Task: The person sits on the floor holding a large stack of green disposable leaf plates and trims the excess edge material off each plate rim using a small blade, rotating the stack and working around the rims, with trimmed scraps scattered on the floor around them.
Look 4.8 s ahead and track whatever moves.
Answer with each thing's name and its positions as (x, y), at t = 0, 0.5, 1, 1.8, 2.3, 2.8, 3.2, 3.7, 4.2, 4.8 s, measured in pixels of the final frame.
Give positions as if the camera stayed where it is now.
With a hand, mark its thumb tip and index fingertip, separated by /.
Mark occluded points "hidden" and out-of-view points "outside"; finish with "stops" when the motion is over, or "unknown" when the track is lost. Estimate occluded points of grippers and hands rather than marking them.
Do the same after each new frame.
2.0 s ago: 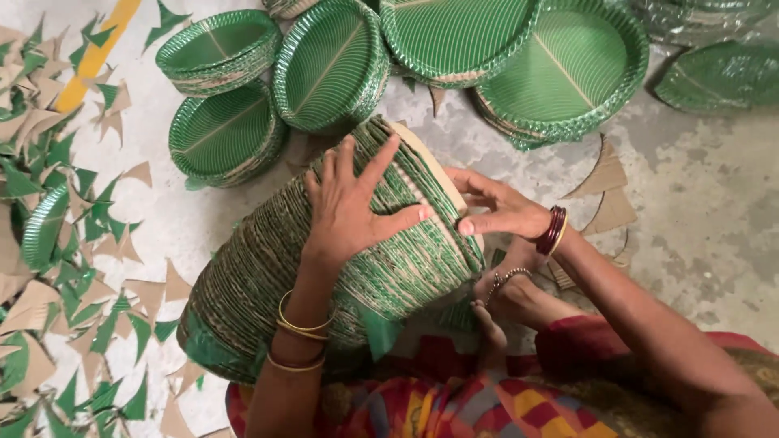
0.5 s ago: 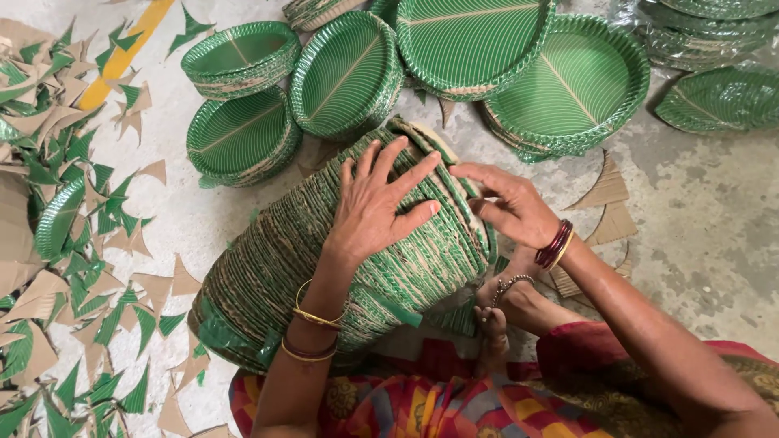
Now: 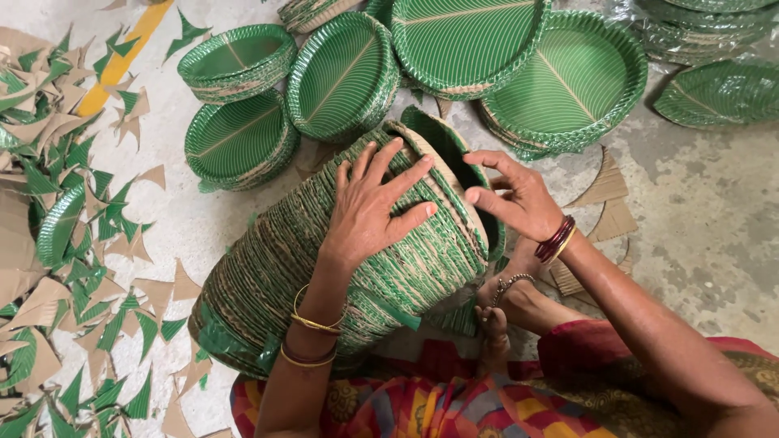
left hand: (434, 211)/(428, 160) (435, 213)/(429, 164) (435, 214)/(428, 159) (436, 213)/(413, 172) (437, 212)/(413, 170) (436, 212)/(413, 168) (437, 210)/(419, 163) (437, 209)/(421, 166) (437, 210)/(424, 161) (436, 209)/(423, 157)
right hand: (473, 192)/(467, 158) (476, 192)/(478, 153) (464, 200)/(463, 174) (483, 194)/(478, 177) (473, 206)/(474, 183) (469, 204)/(476, 186) (469, 201)/(467, 183) (490, 187)/(488, 168) (478, 197)/(473, 169) (479, 200)/(459, 180)

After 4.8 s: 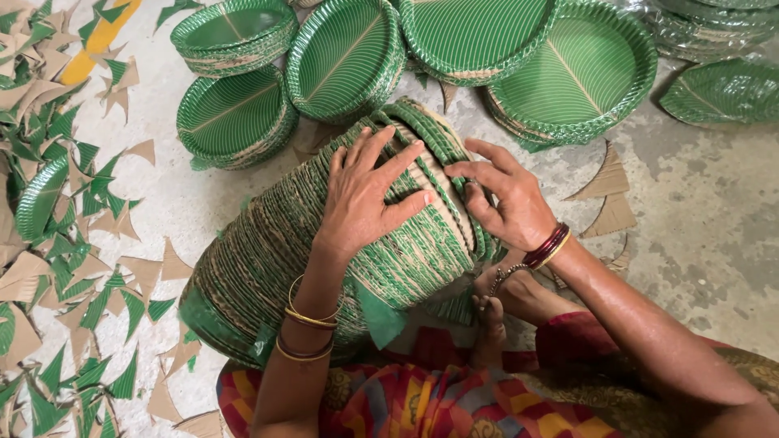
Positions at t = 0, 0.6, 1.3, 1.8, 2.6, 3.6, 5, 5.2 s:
left hand: (429, 199)/(416, 147) (428, 201)/(415, 135) (427, 204)/(409, 130) (426, 200)/(410, 133) (425, 203)/(409, 132) stops
right hand: (473, 190)/(452, 170) (475, 183)/(469, 164) (455, 202)/(463, 173) (450, 206)/(456, 181) (453, 205)/(462, 182) (472, 194)/(458, 180) (470, 205)/(470, 181) (473, 203)/(461, 184)

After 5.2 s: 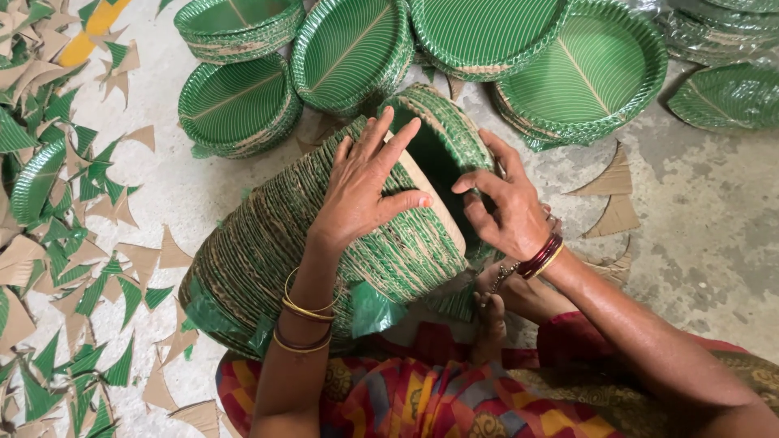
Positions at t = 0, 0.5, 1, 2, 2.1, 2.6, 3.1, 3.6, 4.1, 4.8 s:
large stack of green leaf plates: (323, 241) (322, 241) (323, 241) (323, 243) (324, 241) (308, 241) (312, 231) (297, 194) (299, 217) (328, 242)
small stack of green leaf plates: (448, 158) (448, 157) (448, 156) (443, 150) (437, 148) outside outside (283, 76) (290, 105) (290, 105)
left hand: (429, 204)/(412, 122) (429, 205)/(414, 124) (430, 204)/(416, 125) (424, 196)/(419, 162) (423, 194)/(419, 161) (416, 189)/(411, 160) (434, 190)/(428, 152) (434, 177)/(422, 141) (423, 199)/(417, 156) (437, 206)/(425, 167)
right hand: (475, 201)/(465, 181) (446, 218)/(464, 184) (442, 222)/(464, 181) (467, 207)/(462, 188) (466, 207)/(459, 180) (693, 22)/outside outside (352, 67)/(379, 34) (457, 192)/(445, 185) (484, 194)/(487, 175)

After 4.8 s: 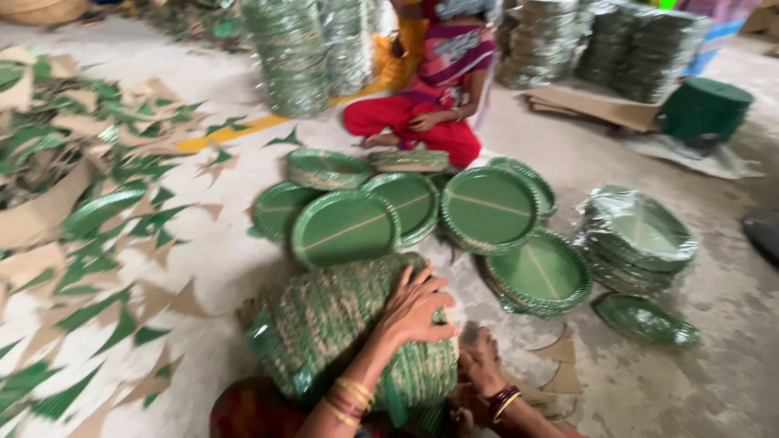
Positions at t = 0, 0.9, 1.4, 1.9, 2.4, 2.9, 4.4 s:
large stack of green leaf plates: (353, 335) (354, 332) (361, 319) (369, 305) (366, 310) (363, 311) (358, 310)
left hand: (451, 333)/(446, 304) (460, 326)/(452, 279) (463, 321)/(433, 248) (465, 321)/(434, 253) (464, 323)/(429, 254) (460, 319)/(428, 253) (452, 318)/(433, 257)
right hand: (459, 351)/(464, 338) (468, 312)/(463, 309) (473, 282)/(458, 286) (454, 294)/(449, 278) (451, 293)/(463, 260) (460, 289)/(459, 270) (458, 283)/(462, 274)

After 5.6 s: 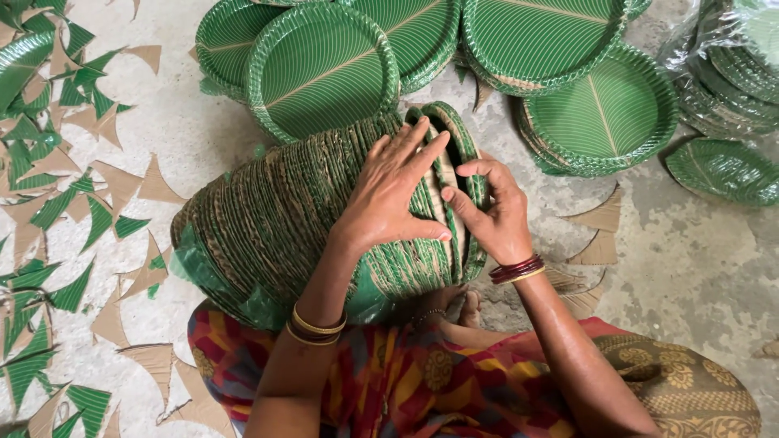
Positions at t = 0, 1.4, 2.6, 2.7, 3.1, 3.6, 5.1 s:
left hand: (448, 241)/(441, 130) (444, 239)/(443, 123) (438, 240)/(453, 127) (437, 239)/(453, 127) (435, 236)/(452, 126) (437, 234)/(454, 125) (390, 170)/(425, 101)
right hand: (446, 193)/(463, 169) (453, 195)/(463, 172) (435, 199)/(450, 177) (441, 199)/(456, 175) (446, 198)/(460, 175) (437, 201)/(446, 180) (438, 188)/(432, 176)

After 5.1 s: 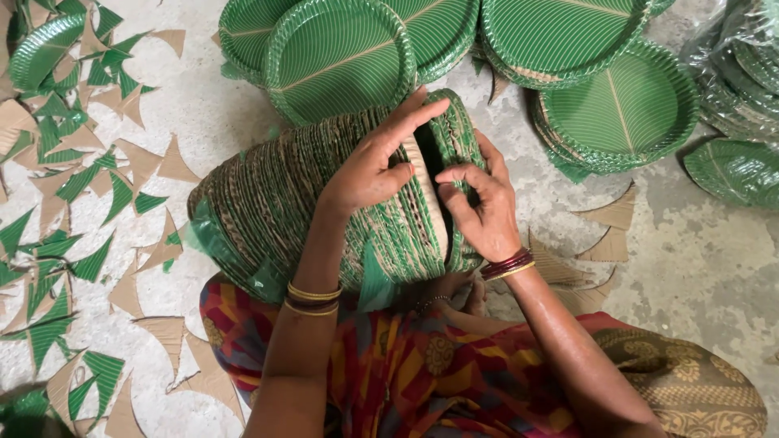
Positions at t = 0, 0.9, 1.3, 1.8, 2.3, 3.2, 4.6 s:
large stack of green leaf plates: (316, 209) (319, 198) (297, 191) (285, 203) (311, 206) (312, 199) (314, 213)
small stack of green leaf plates: (460, 174) (494, 173) (588, 67) (481, 131) (457, 127) stops
left hand: (402, 169)/(440, 101) (430, 183)/(422, 169) (417, 179)/(410, 164) (411, 193)/(411, 178) (408, 163)/(430, 127) (409, 162)/(401, 96) (411, 176)/(407, 124)
right hand: (449, 189)/(443, 177) (545, 179)/(555, 141) (670, 120)/(706, 93) (551, 157)/(592, 133) (413, 193)/(422, 160) (417, 174)/(435, 126) (419, 194)/(428, 160)

